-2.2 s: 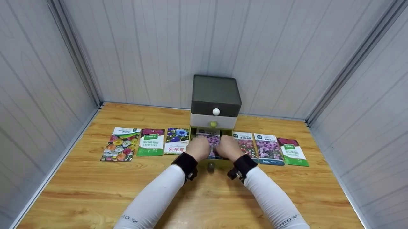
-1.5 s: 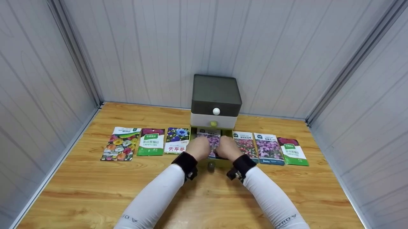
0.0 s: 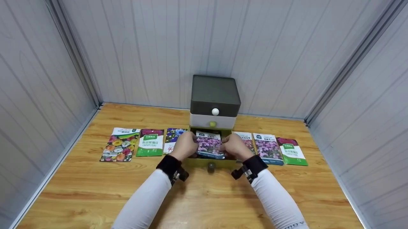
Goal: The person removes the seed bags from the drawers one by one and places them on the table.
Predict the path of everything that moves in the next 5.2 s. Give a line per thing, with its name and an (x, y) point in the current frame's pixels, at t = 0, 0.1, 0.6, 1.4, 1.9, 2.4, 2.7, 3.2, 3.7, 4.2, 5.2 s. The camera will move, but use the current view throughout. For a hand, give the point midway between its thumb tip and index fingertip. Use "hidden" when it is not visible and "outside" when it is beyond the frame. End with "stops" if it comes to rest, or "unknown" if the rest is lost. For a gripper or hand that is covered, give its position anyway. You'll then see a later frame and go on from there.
purple flower seed packet: (209, 144) (209, 145) (209, 148) (205, 155) (195, 161) (188, 168) (183, 171) (176, 175) (170, 180) (171, 181) (173, 178)
left hand: (194, 142) (195, 141) (195, 145) (187, 151) (177, 157) (169, 160) (166, 162) (159, 164) (154, 169) stops
right hand: (217, 147) (217, 148) (217, 147) (214, 153) (204, 158) (197, 165) (193, 169) (185, 174) (180, 179) (180, 179) (181, 176)

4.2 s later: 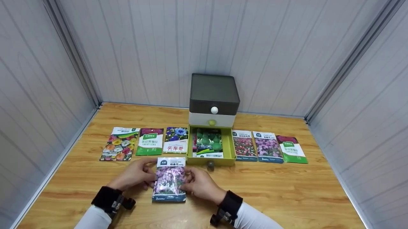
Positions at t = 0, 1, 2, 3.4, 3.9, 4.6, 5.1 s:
left hand: (155, 167) (156, 166) (162, 156) (201, 140) (203, 143) (203, 149) (205, 148)
right hand: (180, 178) (181, 175) (199, 160) (216, 140) (215, 145) stops

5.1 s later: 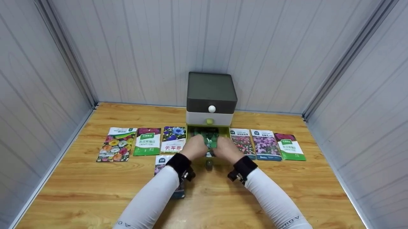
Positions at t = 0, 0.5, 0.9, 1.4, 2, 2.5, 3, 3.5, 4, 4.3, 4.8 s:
green melon seed packet: (210, 141) (208, 141) (208, 141) (208, 142) (208, 144) (207, 149) (206, 152) (204, 158) (202, 166) (200, 171) (194, 179)
left hand: (203, 147) (197, 142) (192, 139) (191, 140) (193, 142) (192, 145) (191, 149) (189, 154) (186, 162) (183, 168) (177, 176)
right hand: (212, 146) (214, 141) (218, 138) (217, 138) (217, 141) (218, 145) (217, 150) (215, 156) (213, 163) (210, 168) (205, 174)

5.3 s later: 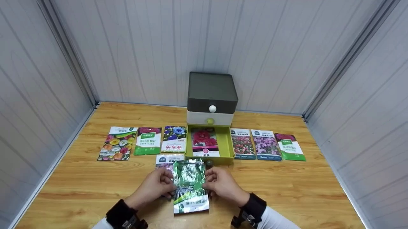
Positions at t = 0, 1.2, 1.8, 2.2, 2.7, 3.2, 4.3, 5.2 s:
green melon seed packet: (190, 186) (198, 186) stops
left hand: (173, 182) (183, 181) (184, 181) (184, 180) (183, 179) (183, 162) (198, 136) (201, 147)
right hand: (201, 180) (207, 183) (209, 182) (209, 181) (210, 179) (221, 158) (218, 139) (215, 146)

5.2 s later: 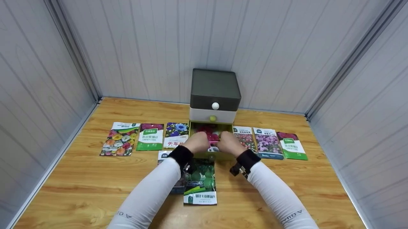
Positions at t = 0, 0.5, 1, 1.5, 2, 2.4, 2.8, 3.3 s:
left hand: (203, 144) (204, 142) (199, 136) (194, 136) (192, 137) (191, 138) (191, 139) (195, 138)

